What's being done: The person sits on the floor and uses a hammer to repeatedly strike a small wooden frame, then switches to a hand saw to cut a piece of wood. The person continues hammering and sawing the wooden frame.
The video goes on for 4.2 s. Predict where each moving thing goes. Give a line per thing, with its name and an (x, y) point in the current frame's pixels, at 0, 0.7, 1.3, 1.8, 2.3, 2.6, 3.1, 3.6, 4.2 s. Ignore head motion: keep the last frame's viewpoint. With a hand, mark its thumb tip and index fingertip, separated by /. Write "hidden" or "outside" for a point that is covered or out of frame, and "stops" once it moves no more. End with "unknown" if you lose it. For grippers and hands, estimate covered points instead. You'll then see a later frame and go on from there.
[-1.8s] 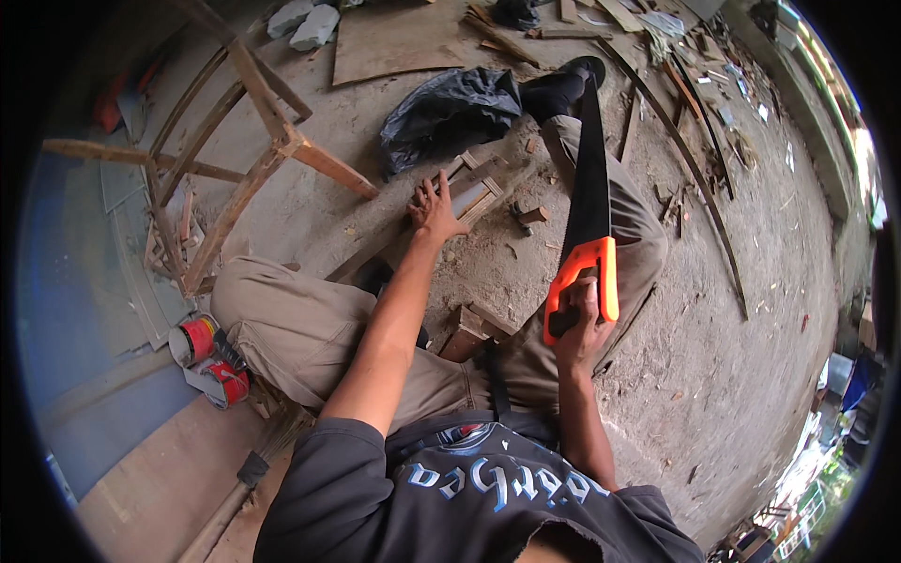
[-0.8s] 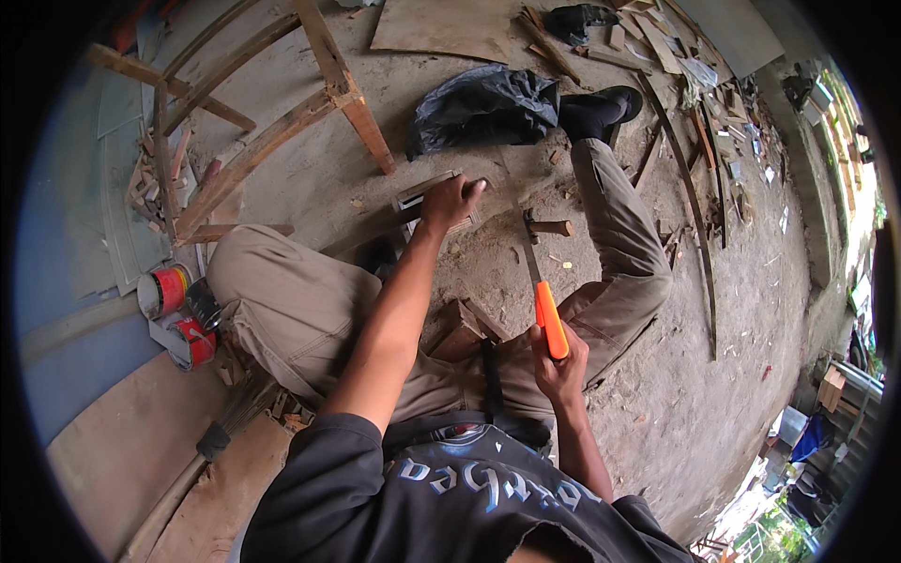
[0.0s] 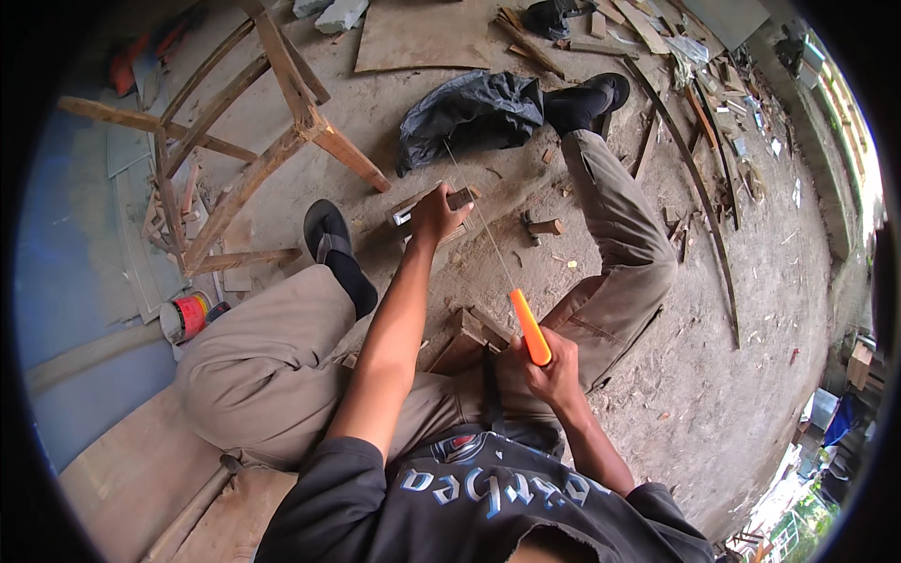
hand saw with orange handle: (503, 263) (499, 268) (491, 272) (494, 278) (496, 277) (500, 285) (494, 282) (491, 278) (490, 261)
right hand: (516, 339)/(530, 346) (507, 344)/(521, 346) (489, 353)/(503, 355) (504, 354)/(512, 365) (506, 363)/(510, 362) (508, 368)/(512, 364) (499, 370)/(503, 361) (500, 364)/(504, 366) (502, 349)/(507, 347)

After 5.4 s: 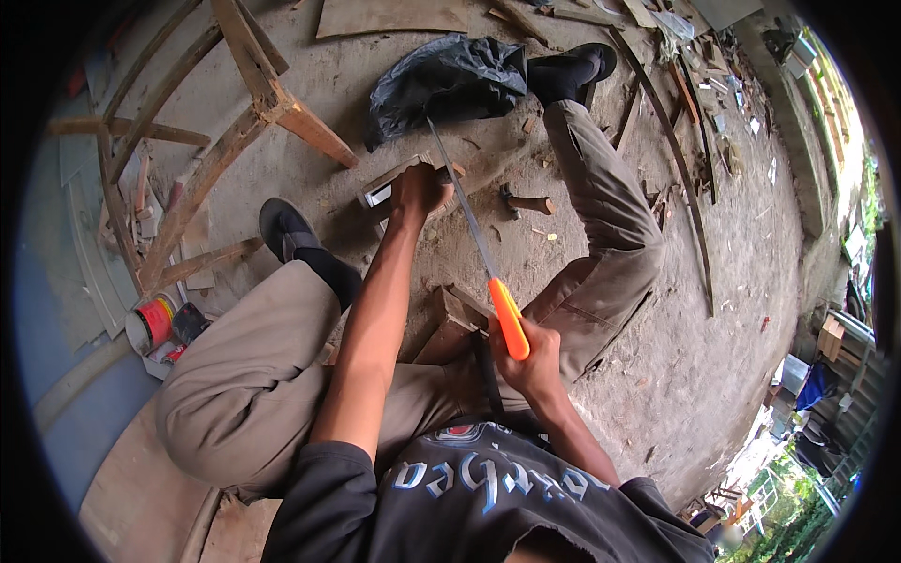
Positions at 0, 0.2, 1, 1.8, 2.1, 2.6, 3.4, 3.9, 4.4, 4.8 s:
hand saw with orange handle: (481, 249) (490, 257) (492, 239) (491, 238) (480, 244) (474, 254) (479, 246) (491, 265) (471, 230) (474, 237)
right hand: (494, 326)/(501, 335) (504, 332)/(510, 341) (501, 299)/(510, 311) (502, 301)/(513, 317) (494, 311)/(505, 327) (483, 330)/(491, 338) (493, 326)/(497, 328) (498, 324)/(503, 329) (499, 324)/(503, 332) (490, 315)/(495, 316)

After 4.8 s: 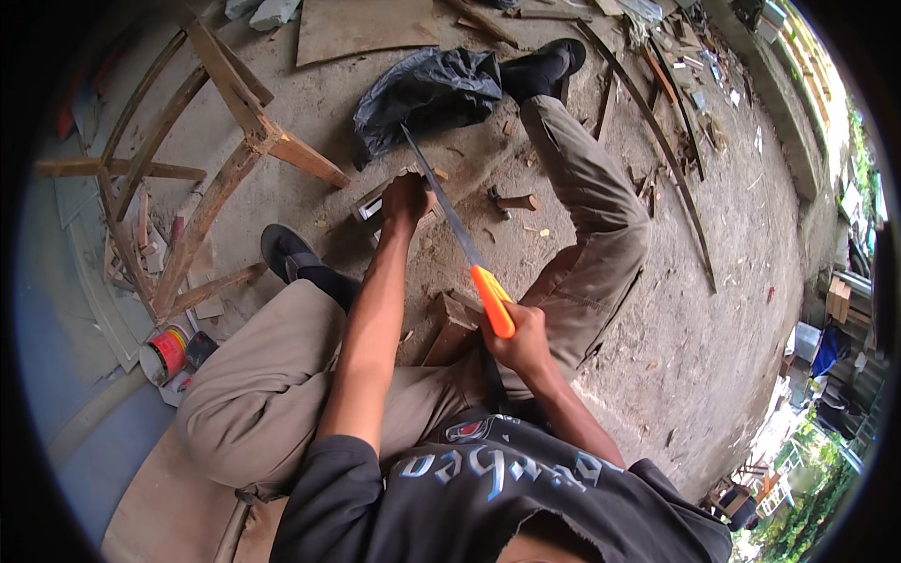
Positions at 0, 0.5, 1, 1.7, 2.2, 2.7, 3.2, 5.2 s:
hand saw with orange handle: (463, 239) (454, 218) (463, 225) (487, 275) (495, 279) (499, 290) (503, 294) (472, 242)
dark wooden stick: (390, 214) (384, 208) (382, 226) (393, 233) stops
left hand: (435, 183)/(421, 191) (425, 184)/(413, 185) (438, 195)/(421, 197) (447, 203)/(442, 201) stops
right hand: (486, 312)/(491, 312) (463, 295)/(475, 292) (470, 289)/(484, 294) (502, 357)/(510, 367) (515, 356)/(517, 364) (518, 371)/(518, 373) (520, 384)/(517, 379) (491, 320)/(498, 324)

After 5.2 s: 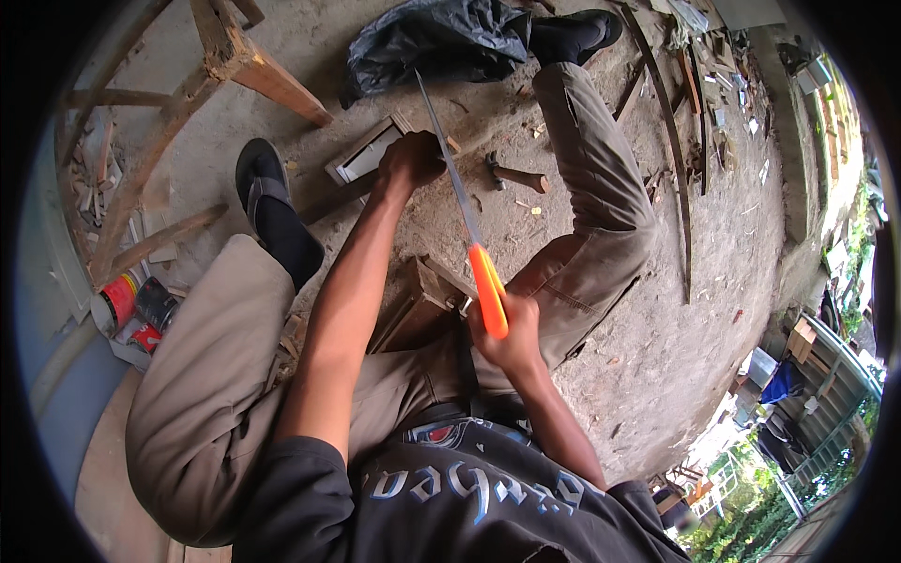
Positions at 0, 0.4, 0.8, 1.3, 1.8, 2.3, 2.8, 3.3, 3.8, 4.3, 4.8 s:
hand saw with orange handle: (467, 215) (438, 142) (437, 137) (449, 160) (475, 226) (485, 251) (490, 263) (489, 283) (488, 288) (436, 124) (561, 189)
left hand: (440, 160)/(434, 155) (442, 160)/(436, 155) (440, 154)/(431, 154) (438, 165)/(432, 159) (441, 160)/(434, 157) (439, 154)/(433, 154) (435, 160)/(433, 157) (433, 159)/(431, 156) (443, 144)/(426, 160) (435, 159)/(424, 151) (443, 128)/(439, 129)
right hand: (475, 309)/(481, 314) (444, 228)/(453, 237) (449, 217)/(456, 224) (457, 248)/(463, 257) (482, 308)/(485, 313) (489, 339)/(492, 347) (501, 353)/(502, 356) (497, 371)/(499, 374) (497, 382)/(495, 383) (431, 199)/(442, 201) (546, 246)/(548, 257)

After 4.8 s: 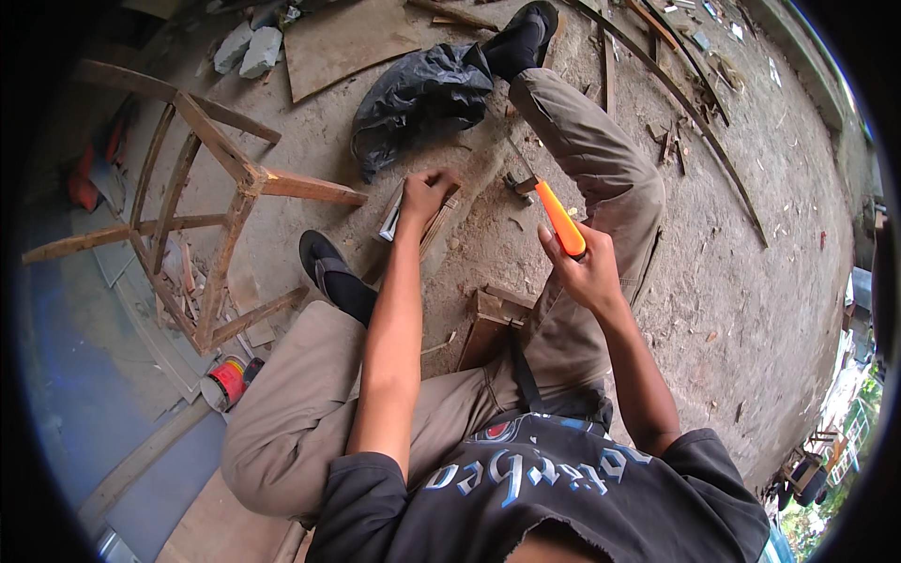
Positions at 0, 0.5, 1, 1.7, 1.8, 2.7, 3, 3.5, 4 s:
hand saw with orange handle: (535, 179) (500, 223) (471, 257) (484, 257) (486, 258) (452, 193) (514, 277) (509, 267) (463, 205)
left hand: (451, 173)/(450, 175) (463, 206)/(447, 191) (464, 196)/(444, 200) (461, 197)/(446, 198) (460, 198)/(447, 199) (460, 200)/(457, 202) stops
right hand: (542, 232)/(555, 243) (514, 302)/(522, 294) (484, 351)/(499, 332) (513, 342)/(525, 339) (513, 343)/(524, 340) (488, 258)/(495, 256) (537, 351)/(548, 360) (532, 341)/(544, 352) (498, 275)/(504, 277)

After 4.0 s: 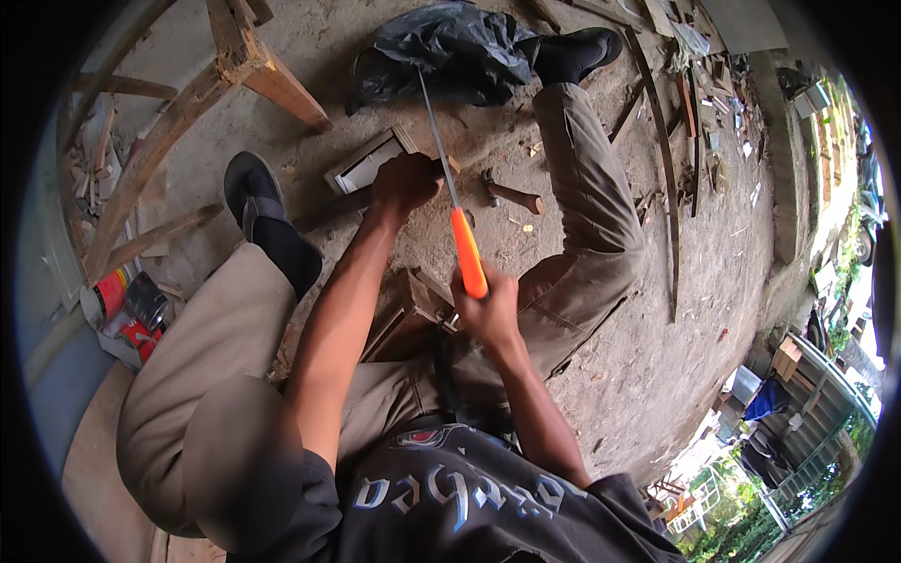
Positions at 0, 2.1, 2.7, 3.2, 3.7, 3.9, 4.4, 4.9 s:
hand saw with orange handle: (452, 190) (425, 127) (426, 125) (471, 217) (490, 272) (443, 153) (497, 266) (495, 263)
dark wooden stick: (365, 197) (341, 193) (355, 184) stops
left hand: (434, 174)/(425, 174) (425, 155)/(415, 157) (428, 155)/(417, 155) (431, 152)/(423, 154) (428, 154)/(420, 161) (429, 143)/(422, 149) stops
right hand: (460, 280)/(464, 283) (437, 209)/(444, 204) (436, 211)/(448, 217) (481, 321)/(484, 319) (505, 390)/(502, 378) (464, 253)/(472, 252) (507, 370)/(510, 363) (509, 374)/(506, 365)

